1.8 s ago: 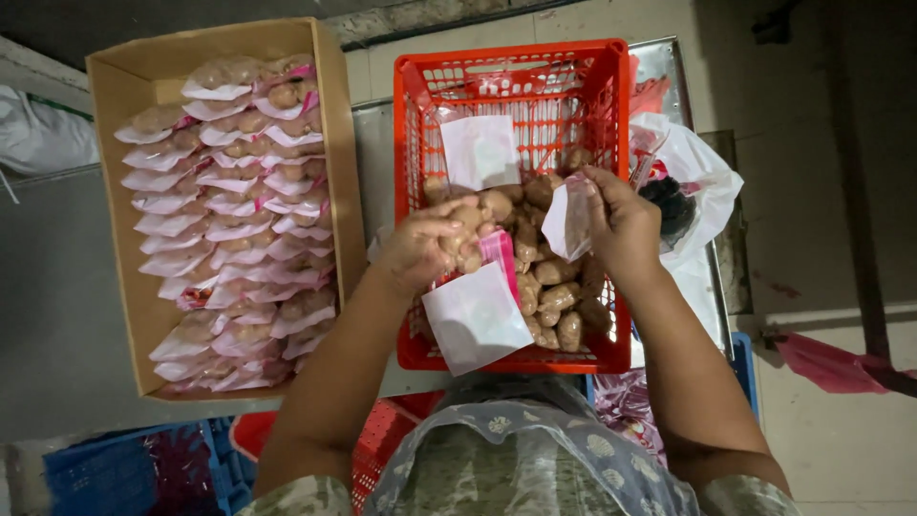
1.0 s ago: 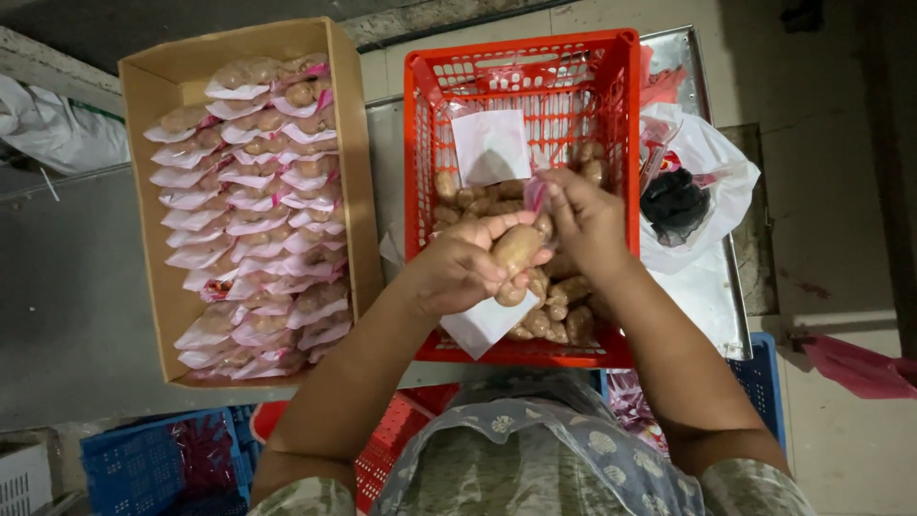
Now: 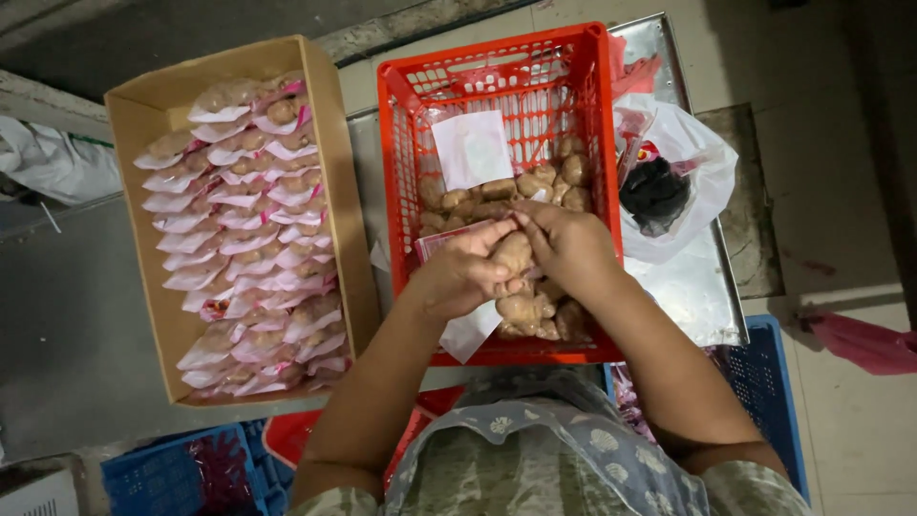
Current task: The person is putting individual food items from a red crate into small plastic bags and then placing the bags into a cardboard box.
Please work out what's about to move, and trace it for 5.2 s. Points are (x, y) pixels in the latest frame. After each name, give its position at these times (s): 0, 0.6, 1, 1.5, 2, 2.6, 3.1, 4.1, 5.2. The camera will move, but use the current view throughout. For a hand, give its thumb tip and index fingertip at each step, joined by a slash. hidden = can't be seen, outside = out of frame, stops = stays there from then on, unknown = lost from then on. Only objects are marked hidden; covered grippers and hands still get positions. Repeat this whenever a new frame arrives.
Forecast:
pink and white plastic bag: (519, 254) (501, 219) (490, 231) (504, 237) (509, 242) (510, 252) (513, 250) (526, 245) (526, 260)
string of small brown sausages: (513, 258) (503, 223) (493, 224) (510, 232) (502, 248) (504, 247) (511, 246) (532, 252) (526, 260)
left hand: (516, 276)/(529, 220) (488, 236)/(485, 227) (492, 233)/(494, 217) (503, 256)/(493, 199) (485, 289)/(482, 258) (491, 252)/(476, 205) (499, 249)/(506, 254) (488, 256)/(487, 247) (521, 279)/(496, 254)
right hand: (520, 220)/(514, 213) (467, 268)/(454, 254) (528, 222)/(514, 209) (505, 239)/(500, 219) (509, 259)/(512, 219) (528, 226)/(505, 231) (533, 219)/(507, 227) (554, 219)/(534, 223) (539, 238)/(513, 237)

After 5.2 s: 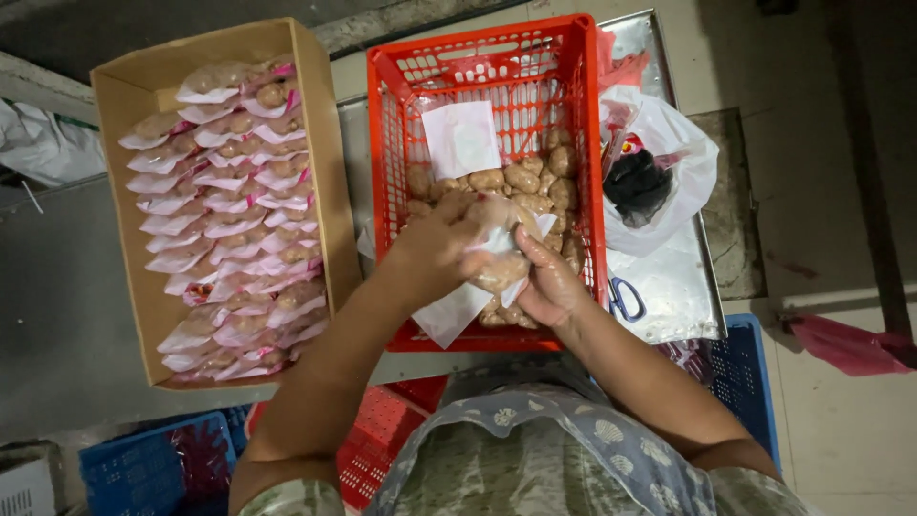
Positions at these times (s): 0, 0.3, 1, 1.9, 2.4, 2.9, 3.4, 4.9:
pink and white plastic bag: (503, 248) (500, 250) (448, 271) (418, 291) (425, 282) (432, 272) (438, 265) (419, 243)
string of small brown sausages: (503, 248) (500, 250) (448, 271) (421, 290) (426, 282) (431, 271) (422, 279) (418, 245)
left hand: (495, 264)/(472, 240) (493, 295)/(494, 245) (388, 285)/(433, 280) (376, 294)/(399, 285) (386, 279)/(389, 272) (382, 250)/(397, 238) (375, 279)/(388, 265) (405, 257)/(403, 212)
right hand: (517, 226)/(493, 226) (517, 220)/(487, 226) (452, 251)/(441, 246) (441, 266)/(428, 254) (443, 268)/(442, 253) (452, 258)/(445, 243) (468, 256)/(428, 242) (456, 229)/(428, 205)

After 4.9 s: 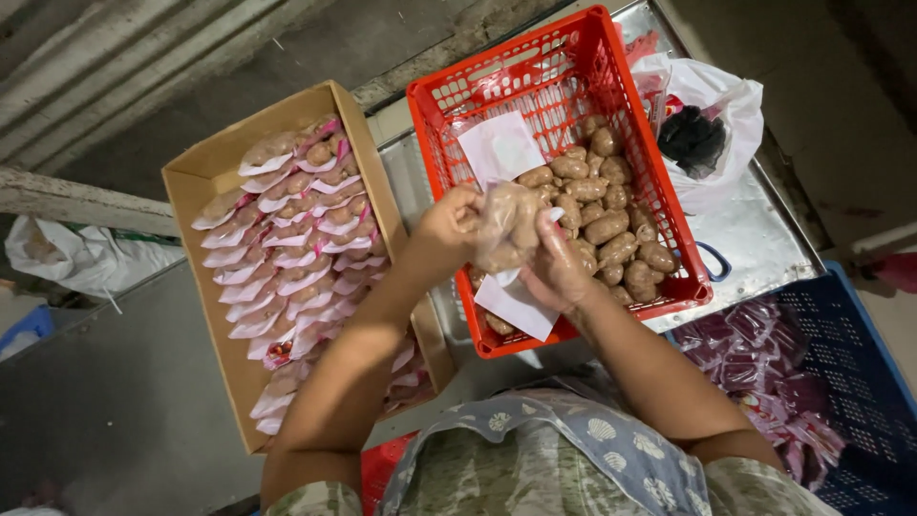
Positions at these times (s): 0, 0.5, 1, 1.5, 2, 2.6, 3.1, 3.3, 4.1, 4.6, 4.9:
pink and white plastic bag: (507, 226) (508, 238) (529, 230) (551, 221) (543, 216) (539, 245) (537, 266) (540, 267) (550, 261) stops
string of small brown sausages: (507, 229) (508, 242) (525, 230) (546, 222) (543, 219) (538, 248) (536, 269) (539, 270) (554, 267) (552, 269) (555, 259)
left hand: (503, 237)/(489, 198) (493, 247)/(496, 218) (508, 254)/(514, 219) (543, 269)/(543, 247) (533, 245)/(539, 220) (527, 214)/(532, 208) (495, 241)/(497, 242) (496, 256)/(496, 251) (515, 253)/(525, 239) (512, 262)/(509, 256) (525, 268)/(529, 263)
right hand: (540, 204)/(501, 197) (513, 233)/(508, 210) (544, 231)/(523, 206) (554, 211)/(535, 206) (569, 207)/(537, 201) (567, 218)/(535, 222) (562, 231)/(534, 261) (563, 237)/(536, 263) (565, 236)/(538, 249) (563, 236)/(545, 266) (564, 222)/(548, 247)

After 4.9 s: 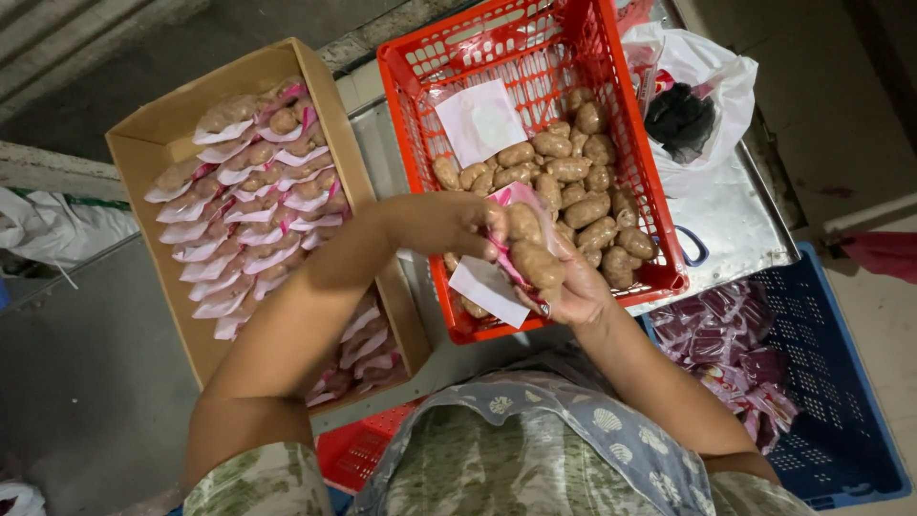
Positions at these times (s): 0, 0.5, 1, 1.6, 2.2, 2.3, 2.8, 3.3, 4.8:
pink and white plastic bag: (526, 245) (537, 236) (541, 263) (553, 253) (543, 251) (542, 251) (540, 239) (526, 234) (543, 172)
string of small brown sausages: (530, 248) (542, 233) (543, 252) (546, 249) (541, 247) (541, 248) (539, 239) (528, 239) (544, 178)
left hand: (499, 256)/(504, 251) (501, 255)/(501, 246) (505, 283)/(514, 254) (516, 255)/(527, 225) (515, 252)/(533, 224) (511, 262)/(535, 240) (511, 270)/(519, 253) (487, 249)/(481, 247) (515, 197)/(508, 189)
right hand: (541, 209)/(523, 236) (569, 212)/(535, 237) (558, 197)/(517, 226) (570, 236)/(551, 232) (536, 247)/(527, 236) (539, 242)/(530, 230) (532, 241)/(529, 236) (548, 258)/(526, 216) (582, 168)/(540, 170)

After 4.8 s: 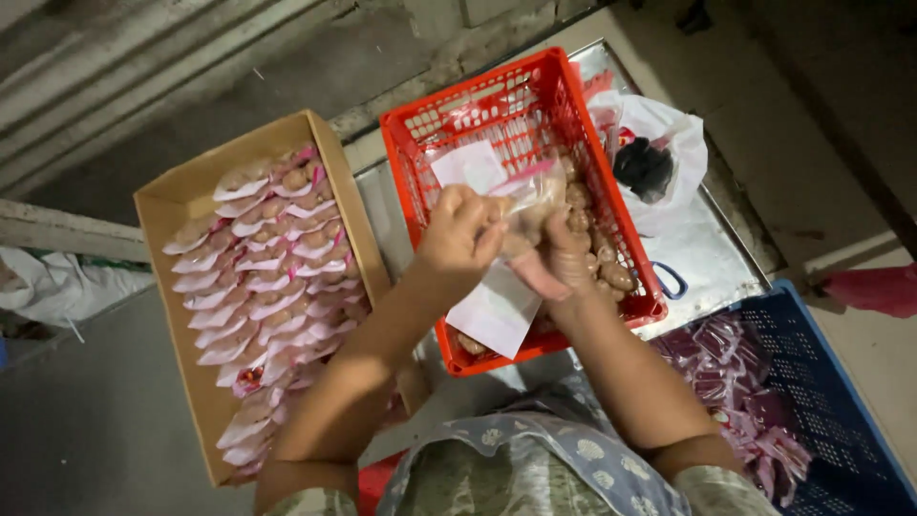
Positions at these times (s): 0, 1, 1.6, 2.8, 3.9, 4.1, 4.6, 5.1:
pink and white plastic bag: (524, 205) (516, 200) (504, 212) (485, 214) (502, 219) (500, 223) (509, 218) (510, 207)
string of small brown sausages: (526, 211) (521, 202) (505, 212) (490, 219) (505, 227) (505, 230) (515, 227) (515, 219)
left hand: (502, 227)/(495, 220) (487, 213)/(480, 195) (491, 221)/(483, 227) (462, 223)/(446, 196) (507, 225)/(479, 206) (485, 209)/(463, 203) (479, 194)/(477, 199) (473, 183)/(472, 188)
right hand: (558, 200)/(522, 205) (543, 178)/(521, 179) (508, 210)/(501, 202) (509, 206)/(489, 193) (513, 202)/(514, 195) (516, 187)/(520, 194) (525, 167)/(504, 189) (516, 175)/(520, 179)

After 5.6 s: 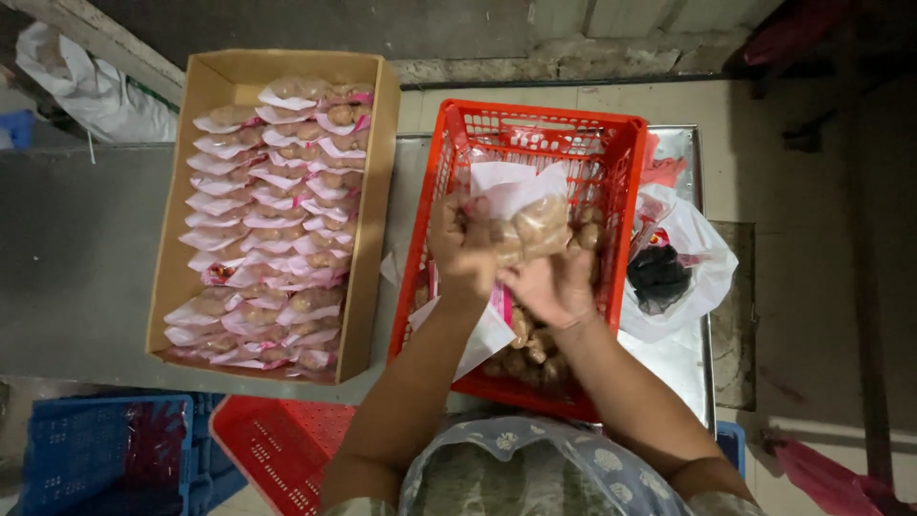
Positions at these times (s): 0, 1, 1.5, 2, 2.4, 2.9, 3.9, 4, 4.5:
pink and white plastic bag: (523, 219) (531, 264) (501, 277) (259, 320) (217, 186) (257, 137) hidden hidden hidden
string of small brown sausages: (526, 231) (532, 268) (506, 280) (262, 322) (224, 188) (260, 139) hidden hidden hidden
left hand: (474, 198)/(472, 206) (534, 235)/(515, 241) (478, 237)/(477, 246) (237, 302)/(246, 300) (179, 165)/(195, 169) (244, 129)/(245, 135) (464, 303)/(463, 283) (464, 310)/(461, 284) (471, 304)/(465, 298)
right hand: (592, 250)/(522, 204) (533, 236)/(527, 234) (592, 243)/(541, 232) (597, 271)/(597, 266) (572, 291)/(575, 292) (588, 324)/(589, 322) (519, 315)/(527, 298) (505, 331)/(515, 308) (525, 319)/(522, 299)

